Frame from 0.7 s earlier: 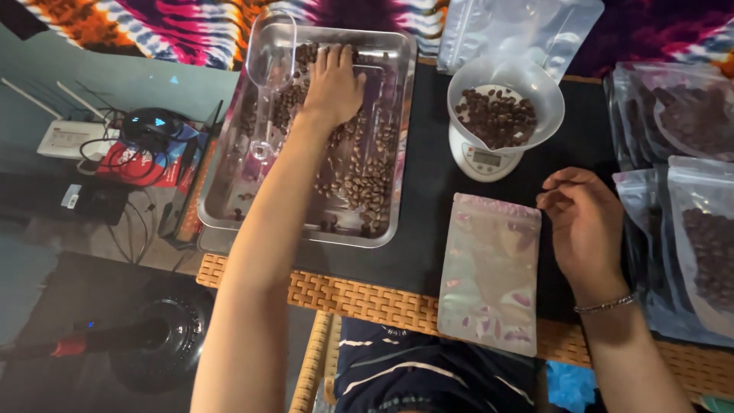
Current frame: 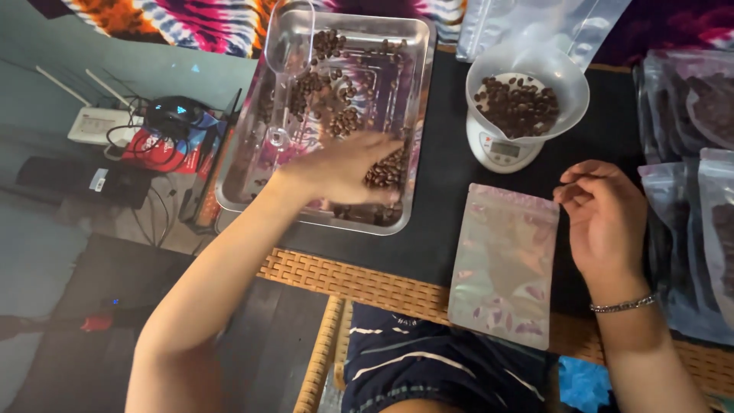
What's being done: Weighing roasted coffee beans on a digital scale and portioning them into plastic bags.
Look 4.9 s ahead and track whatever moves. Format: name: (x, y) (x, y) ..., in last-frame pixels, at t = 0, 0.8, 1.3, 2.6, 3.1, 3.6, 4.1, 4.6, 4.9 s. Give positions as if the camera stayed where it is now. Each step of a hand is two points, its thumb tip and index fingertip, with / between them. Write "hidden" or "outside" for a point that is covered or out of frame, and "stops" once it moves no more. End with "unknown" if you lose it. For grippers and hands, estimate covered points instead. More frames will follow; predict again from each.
small handful of roasted coffee beans: hidden (388, 180) (374, 156) (537, 83) (539, 94) hidden hidden hidden hidden
loose pile of roasted coffee beans: (384, 178) (377, 198) stops
left hand: (400, 201)/(406, 140) (390, 185)/(374, 195) (381, 158)/(368, 172) (517, 95)/(527, 85) (524, 114)/(539, 98) (550, 87)/(545, 71) (372, 163)/(345, 112) (354, 207)/(353, 173) (360, 210)/(356, 199)
right hand: (580, 185)/(578, 173) (584, 183)/(579, 172) (581, 181)/(577, 173) (593, 178)/(589, 168) (592, 178)/(588, 168) (592, 175)/(588, 169) (582, 180)/(578, 171) (577, 184)/(576, 173) (575, 184)/(571, 173)

